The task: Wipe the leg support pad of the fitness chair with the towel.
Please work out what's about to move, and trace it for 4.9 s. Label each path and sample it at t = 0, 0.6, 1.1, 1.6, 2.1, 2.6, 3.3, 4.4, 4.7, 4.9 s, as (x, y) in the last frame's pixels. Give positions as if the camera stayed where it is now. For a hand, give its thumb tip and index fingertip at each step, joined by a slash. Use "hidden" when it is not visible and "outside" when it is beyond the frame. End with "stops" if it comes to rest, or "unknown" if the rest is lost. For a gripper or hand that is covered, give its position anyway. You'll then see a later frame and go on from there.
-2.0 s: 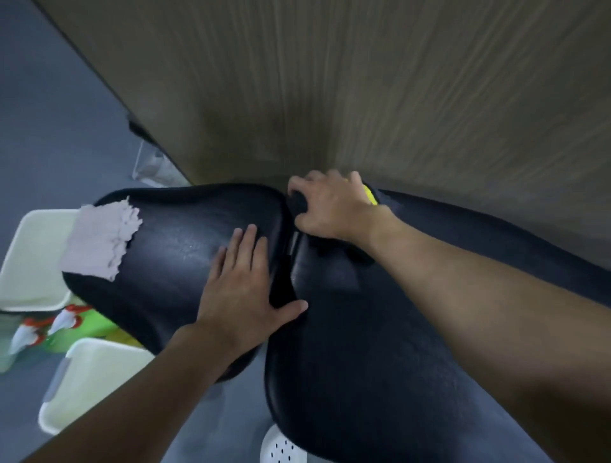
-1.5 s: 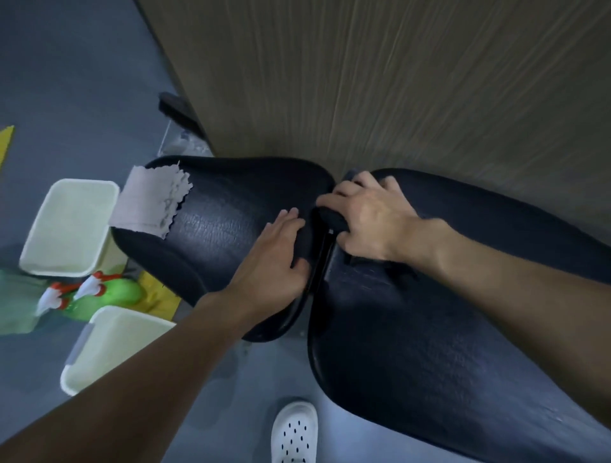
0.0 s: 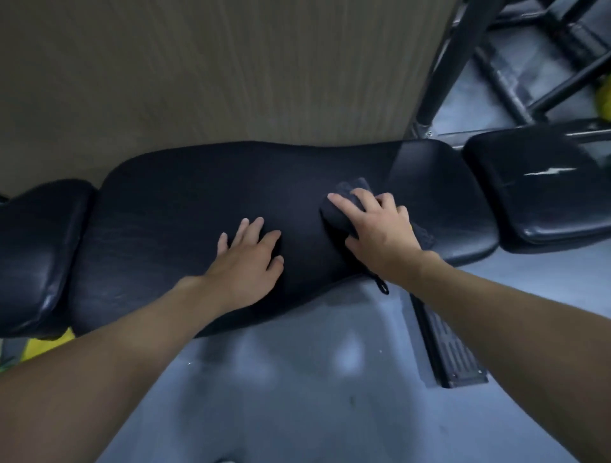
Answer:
dark gray and yellow towel: (361, 221) (526, 190) (505, 151) (562, 204) (531, 138) (569, 168) (544, 155) (583, 220) outside outside
left hand: (278, 253)/(276, 228) (481, 205)/(476, 180) (515, 203)/(478, 172) (529, 211)/(491, 166) (542, 223)/(494, 171) (540, 222)/(494, 170) (527, 217)/(494, 178) (500, 198)/(493, 171) (527, 208)/(496, 168) (543, 212)/(498, 165)
right hand: (349, 238)/(333, 194) (516, 220)/(505, 174) (489, 159)/(485, 125) (550, 219)/(538, 175) (523, 139)/(521, 110) (562, 166)/(569, 128) (537, 156)/(542, 117) (559, 238)/(602, 214) outside outside

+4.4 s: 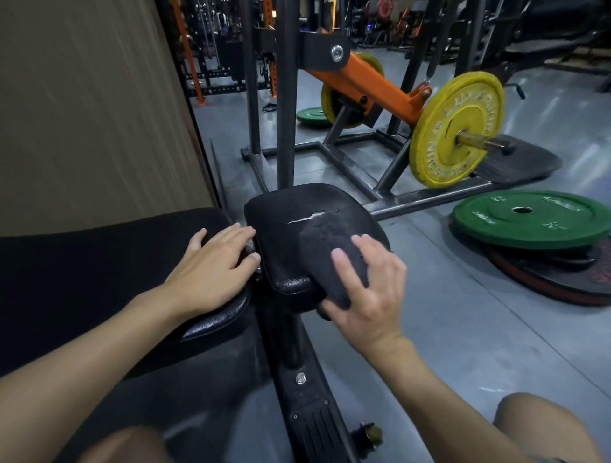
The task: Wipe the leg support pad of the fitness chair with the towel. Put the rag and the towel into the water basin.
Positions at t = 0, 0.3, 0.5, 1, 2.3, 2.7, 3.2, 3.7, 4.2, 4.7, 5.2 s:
dark gray and yellow towel: (334, 256) (388, 243) (388, 249) (376, 238) (281, 194) (299, 225) (324, 219) (324, 227) (137, 229) hidden hidden
left hand: (255, 250)/(255, 225) (273, 254)/(258, 221) (279, 253)/(256, 218) (280, 255)/(248, 237) (265, 263)/(204, 226) (206, 239)/(220, 232) (249, 234)/(266, 239) (255, 228)/(264, 238) (85, 146)/(137, 180) unknown
right hand: (330, 283)/(339, 244) (388, 239)/(406, 204) (382, 240)/(403, 208) (369, 219)/(372, 198) (241, 223)/(223, 219) (275, 276)/(252, 271) (316, 247)/(284, 225) (314, 265)/(282, 231) (82, 198)/(144, 179) unknown

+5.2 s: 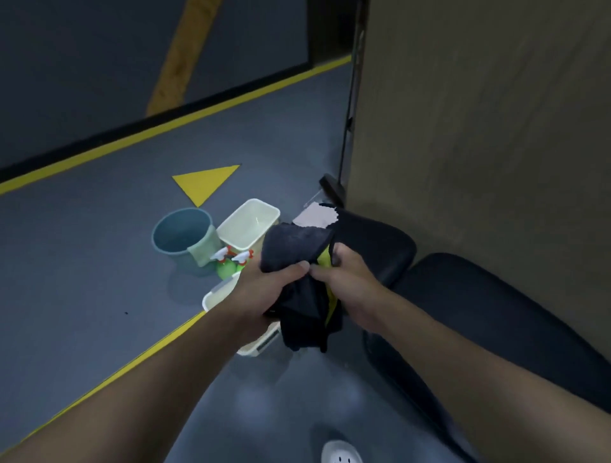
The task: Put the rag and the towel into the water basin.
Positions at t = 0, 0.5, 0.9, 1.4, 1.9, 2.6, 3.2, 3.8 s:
dark gray and yellow towel: (301, 284) (273, 250) (253, 267) (230, 334) (239, 350) (245, 346) (249, 345) (250, 343)
pale pink-gray rag: (316, 217) (316, 218) (313, 229) (279, 296) (273, 297) (278, 302) (285, 304) (283, 305)
left hand: (308, 267)/(301, 253) (276, 236)/(264, 231) (256, 252)/(245, 247) (229, 322)/(218, 319) (230, 343)/(223, 345) (235, 339)/(218, 352) (239, 329)/(232, 327) (236, 324)/(232, 322)
right hand: (310, 270)/(308, 255) (302, 229)/(307, 214) (306, 234)/(310, 225) (264, 288)/(270, 291) (266, 301)/(268, 303) (280, 312)/(276, 306) (286, 314)/(287, 314) (280, 316)/(290, 307)

